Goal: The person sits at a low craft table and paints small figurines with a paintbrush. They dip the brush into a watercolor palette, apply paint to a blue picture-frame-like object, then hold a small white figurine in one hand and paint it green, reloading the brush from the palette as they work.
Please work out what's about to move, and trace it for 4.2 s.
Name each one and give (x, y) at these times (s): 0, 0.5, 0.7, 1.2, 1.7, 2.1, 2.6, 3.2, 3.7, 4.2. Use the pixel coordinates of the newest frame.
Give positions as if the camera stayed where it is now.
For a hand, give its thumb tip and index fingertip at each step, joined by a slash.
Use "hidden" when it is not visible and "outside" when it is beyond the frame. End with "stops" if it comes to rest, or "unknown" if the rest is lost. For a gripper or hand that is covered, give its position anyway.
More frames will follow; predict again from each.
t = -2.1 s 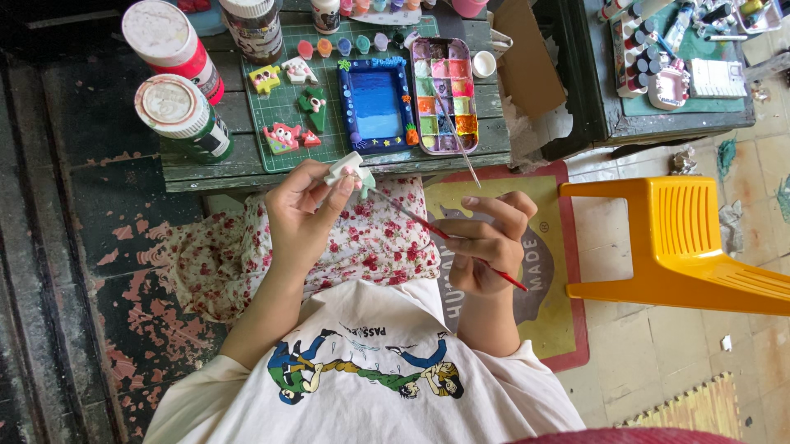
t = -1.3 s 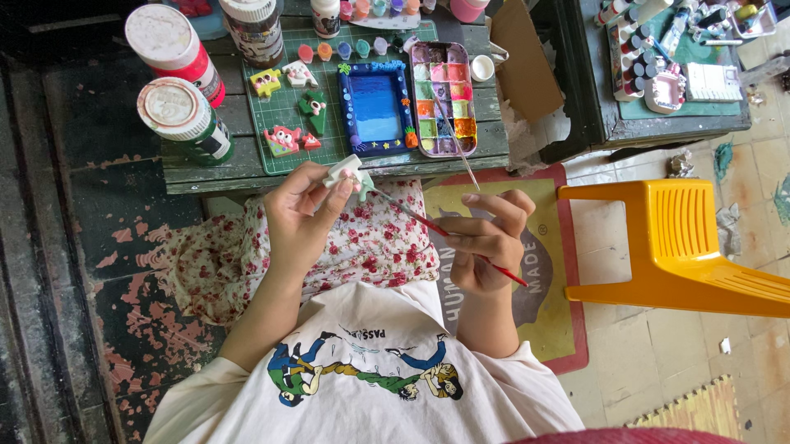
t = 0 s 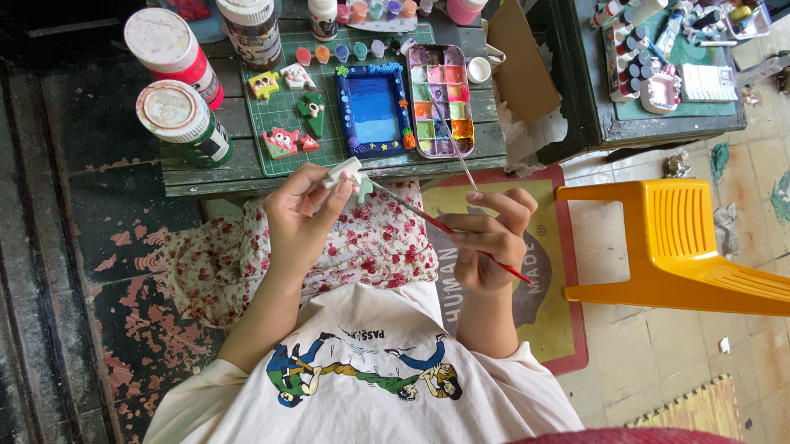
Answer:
small white and mint-green figurine: (348, 178) (344, 161) (347, 161) (346, 164) (346, 165) (345, 166) (340, 160) (331, 149) (344, 164) (354, 196)
red-handled paintbrush: (449, 231) (446, 226) (433, 224) (434, 229) (434, 224) (438, 223) (486, 140) (451, 96) (500, 183) (461, 239)
left hand: (346, 188)/(346, 179) (337, 169)/(339, 158) (341, 169)/(342, 159) (340, 172)/(342, 164) (339, 172)/(340, 162) (338, 174)/(340, 164) (336, 169)/(331, 153) (331, 157)/(323, 143) (340, 169)/(338, 156) (349, 201)/(351, 188)
right hand: (460, 239)/(460, 236) (468, 232)/(472, 231) (448, 229)/(454, 231) (444, 232)/(452, 237) (447, 228)/(452, 235) (451, 226)/(457, 232) (506, 154)/(505, 149) (457, 101)/(455, 97) (510, 181)/(505, 183) (489, 259)/(484, 249)

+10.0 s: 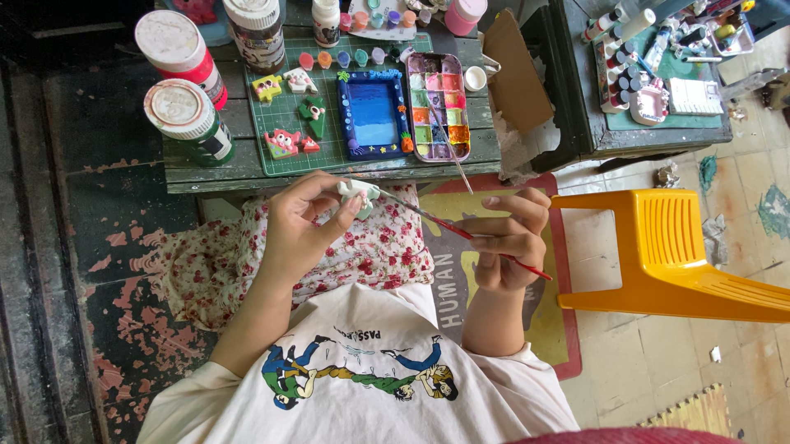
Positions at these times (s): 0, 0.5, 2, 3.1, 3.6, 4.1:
small white and mint-green figurine: (359, 195) (359, 186) (358, 181) (324, 161) (323, 163) (344, 184)
red-handled paintbrush: (464, 233) (461, 230) (446, 236) (459, 120) (452, 99) (483, 215)
left hand: (356, 203)/(357, 190) (356, 193)/(356, 173) (358, 194)/(351, 163) (325, 170)/(322, 156) (325, 172)/(324, 157) (344, 197)/(343, 172)
right hand: (483, 244)/(481, 239) (488, 238)/(483, 235) (462, 241)/(461, 241) (466, 128)/(463, 122) (452, 103)/(454, 100) (517, 220)/(512, 216)

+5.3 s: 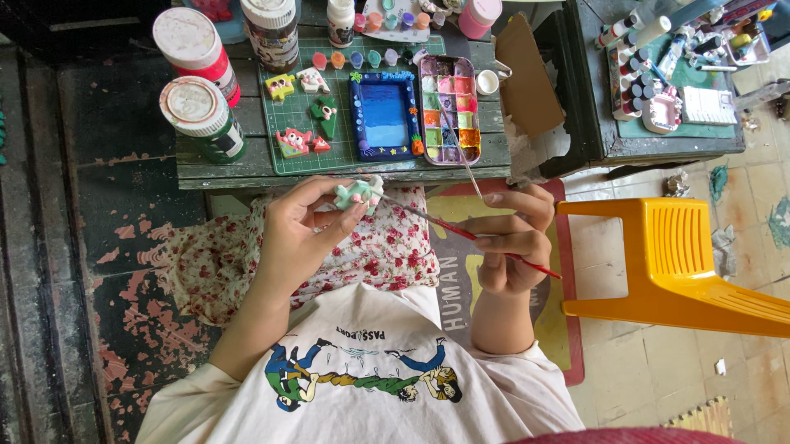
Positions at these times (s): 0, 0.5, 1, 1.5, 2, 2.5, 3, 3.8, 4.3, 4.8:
red-handled paintbrush: (469, 234) (468, 231) (469, 227) (470, 229) (470, 229) (472, 226) (468, 227) (468, 228) (516, 199) (495, 207)
right hand: (486, 245)/(484, 239) (488, 237)/(488, 233) (488, 240)/(488, 234) (489, 239)/(488, 235) (492, 237)/(491, 232) (494, 235)/(494, 233) (483, 235)/(483, 233) (486, 234)/(485, 233) (538, 202)/(521, 194) (513, 214)/(500, 204)

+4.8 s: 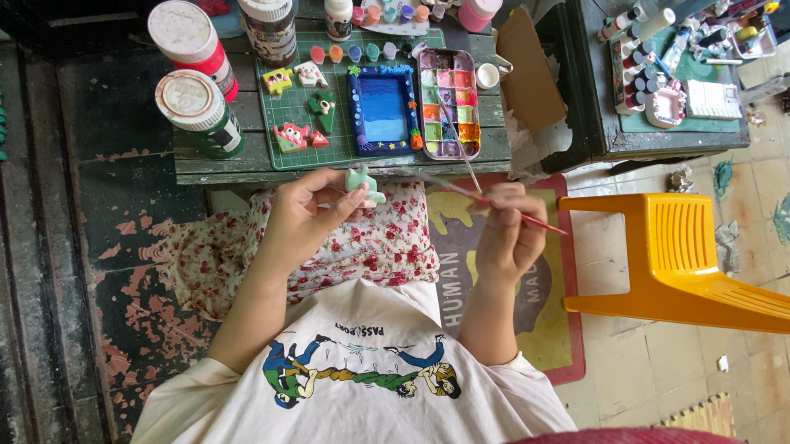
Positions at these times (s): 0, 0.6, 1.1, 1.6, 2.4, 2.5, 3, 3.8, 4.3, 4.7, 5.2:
red-handled paintbrush: (494, 205) (468, 236) (472, 238) (471, 112) (525, 162) (513, 216) (472, 241) (457, 255) stops
left hand: (358, 198)/(364, 183) (363, 200)/(361, 187) (362, 199)/(358, 185) (348, 186)/(348, 176) (351, 191)/(351, 177) (354, 196)/(354, 182) (361, 200)/(354, 186) (356, 202)/(353, 188) stops
right hand: (512, 212)/(498, 202) (474, 233)/(469, 228) (481, 232)/(475, 228) (475, 115)/(474, 110) (527, 155)/(519, 158) (522, 199)/(513, 207) (473, 237)/(472, 237) (460, 249)/(461, 249) (457, 251)/(456, 253) (454, 250)/(455, 255) (451, 249)/(453, 251)

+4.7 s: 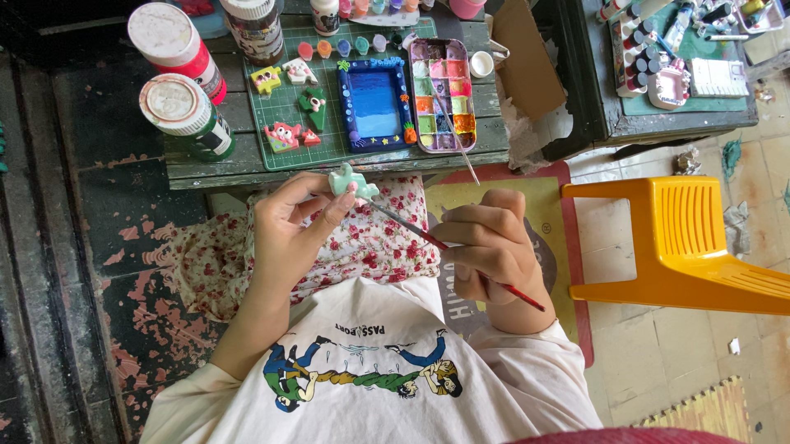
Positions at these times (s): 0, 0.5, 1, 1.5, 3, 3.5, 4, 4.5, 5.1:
red-handled paintbrush: (454, 253) (452, 249) (450, 253) (454, 251) (449, 244) (454, 240) (459, 238) (461, 240) (459, 246)
right hand: (452, 244)/(452, 249) (448, 244)/(450, 246) (449, 241)/(448, 244) (455, 240)/(452, 248) (451, 242)/(452, 246) (458, 239)/(455, 238) (459, 234)/(458, 234) (466, 240)/(465, 237) (464, 245)/(461, 243)

